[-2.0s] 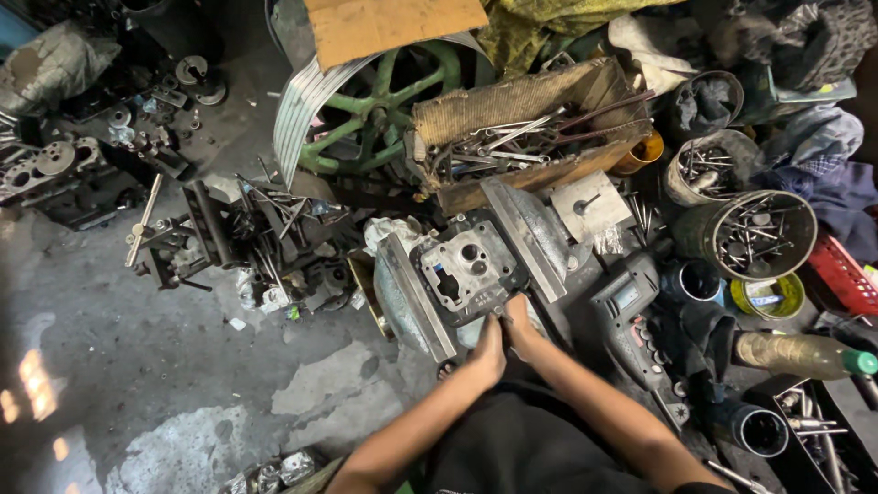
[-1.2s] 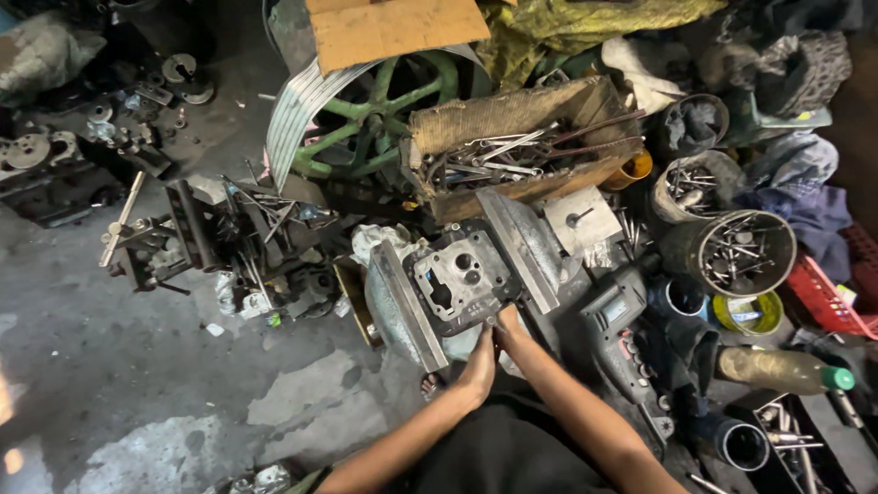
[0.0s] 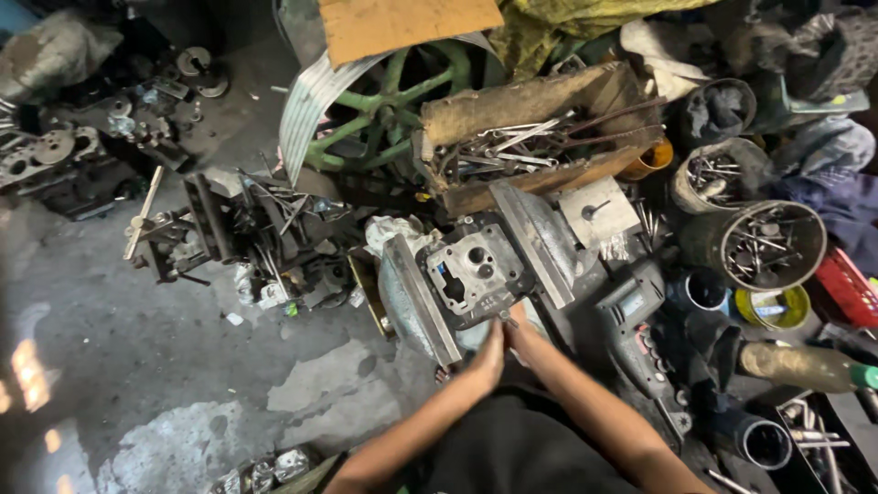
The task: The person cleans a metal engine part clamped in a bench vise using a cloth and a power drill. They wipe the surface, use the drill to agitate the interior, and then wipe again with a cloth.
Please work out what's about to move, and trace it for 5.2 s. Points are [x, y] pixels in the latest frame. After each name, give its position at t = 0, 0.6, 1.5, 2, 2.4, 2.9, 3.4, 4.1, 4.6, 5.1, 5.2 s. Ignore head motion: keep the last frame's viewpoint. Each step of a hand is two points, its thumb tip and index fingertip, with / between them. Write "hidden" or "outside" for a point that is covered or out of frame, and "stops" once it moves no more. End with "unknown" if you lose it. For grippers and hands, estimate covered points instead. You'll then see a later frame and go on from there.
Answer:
left hand: [492, 313]/[504, 319] [491, 309]/[503, 313] [491, 316]/[516, 325] [492, 317]/[509, 323] [490, 318]/[507, 322] [491, 324]/[508, 326] [493, 335]/[508, 336] [490, 321]/[503, 323] [486, 321]/[500, 324] [491, 325]/[507, 327] [494, 330]/[507, 328]
right hand: [497, 292]/[481, 294] [502, 295]/[487, 292] [504, 318]/[492, 314] [503, 319]/[489, 316] [505, 321]/[491, 316] [501, 323]/[489, 326] [502, 327]/[483, 327] [503, 322]/[484, 319] [498, 323]/[484, 321] [502, 313]/[485, 310] [485, 314]/[473, 313]

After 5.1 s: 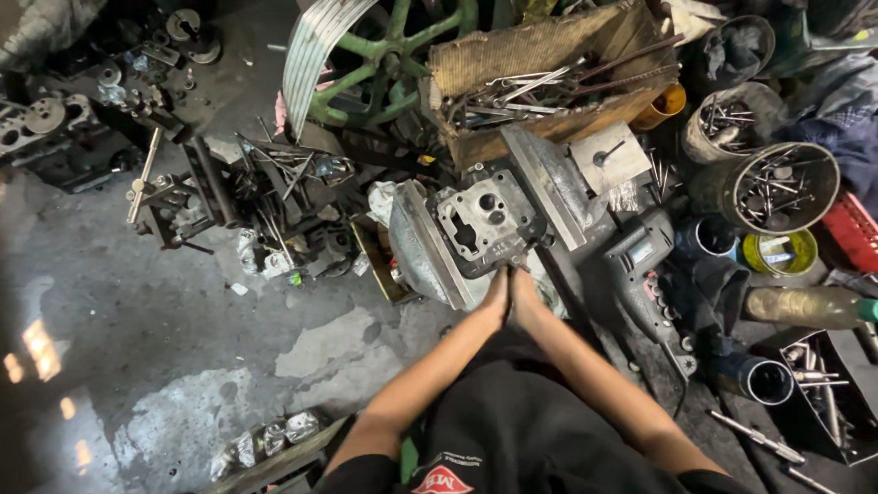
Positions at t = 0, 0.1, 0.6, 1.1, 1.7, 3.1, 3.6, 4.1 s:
right hand: [517, 243]/[500, 242] [501, 243]/[488, 245] [531, 245]/[511, 250] [541, 252]/[531, 244] [529, 248]/[508, 254] [511, 236]/[490, 235] [517, 236]/[500, 234] [513, 243]/[495, 245]

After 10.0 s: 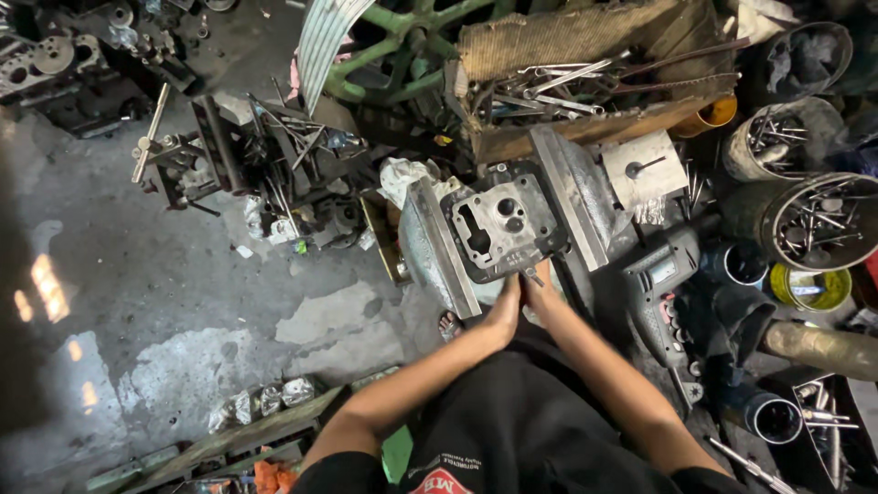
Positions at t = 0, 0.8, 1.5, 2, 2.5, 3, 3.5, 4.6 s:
right hand: [526, 246]/[507, 242] [511, 246]/[500, 245] [515, 258]/[503, 261] [520, 240]/[501, 240] [520, 234]/[499, 233] [518, 239]/[500, 240] [525, 242]/[511, 239] [522, 247]/[510, 243]

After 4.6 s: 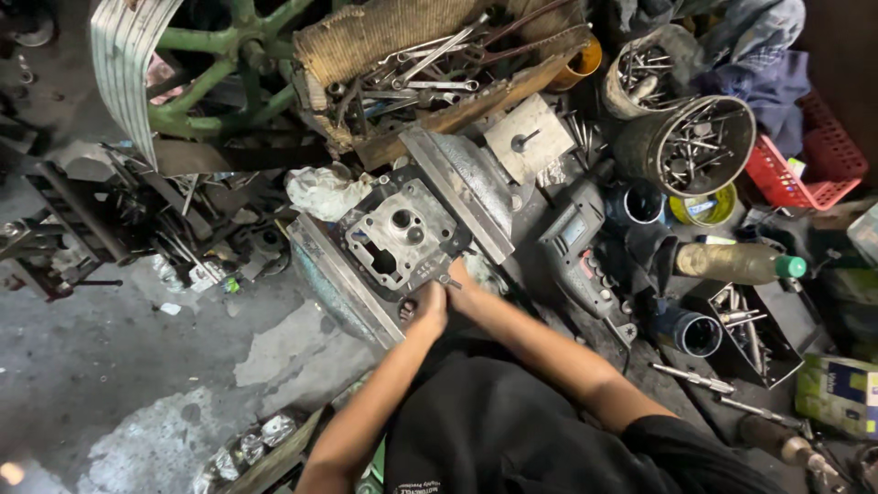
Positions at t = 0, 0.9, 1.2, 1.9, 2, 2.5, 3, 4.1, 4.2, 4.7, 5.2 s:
right hand: [429, 245]/[417, 242] [428, 243]/[413, 244] [432, 262]/[420, 264] [434, 238]/[417, 239] [436, 251]/[420, 251] [429, 261]/[416, 260] [426, 262]/[415, 260] [431, 241]/[414, 244] [433, 253]/[417, 256] [427, 255]/[421, 255] [422, 245]/[413, 250]

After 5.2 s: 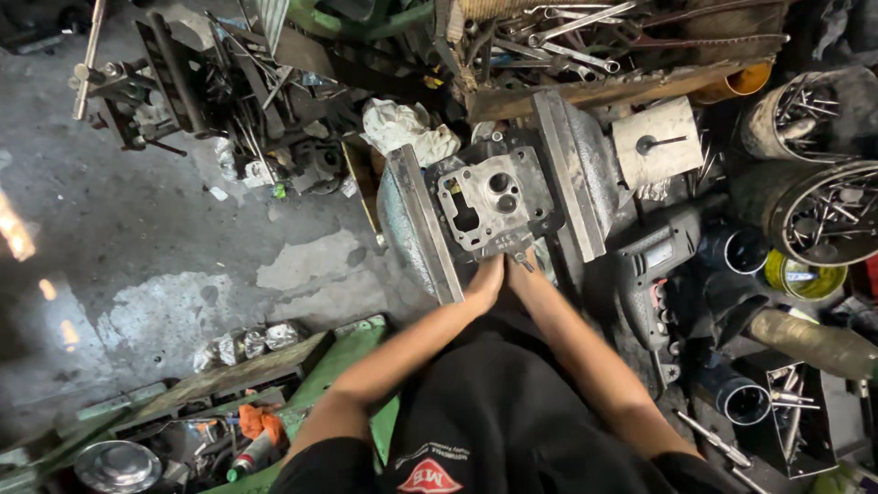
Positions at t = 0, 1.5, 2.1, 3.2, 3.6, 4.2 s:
metal engine valve: [506, 203] hidden [535, 265] [579, 294] [575, 367] [570, 483]
dark blue-grey cloth: [733, 307] [733, 307] [733, 307] [733, 307] [733, 307] [655, 341]
left hand: [499, 237]/[492, 227] [524, 313]/[533, 293] [518, 279]/[535, 250] [569, 305]/[582, 271] [238, 376]/[261, 320] [549, 480]/[579, 446]
right hand: [501, 223]/[490, 224] [580, 292]/[549, 274] [556, 282]/[535, 272] [573, 287]/[556, 268] [665, 343]/[659, 327] [784, 416]/[781, 414]

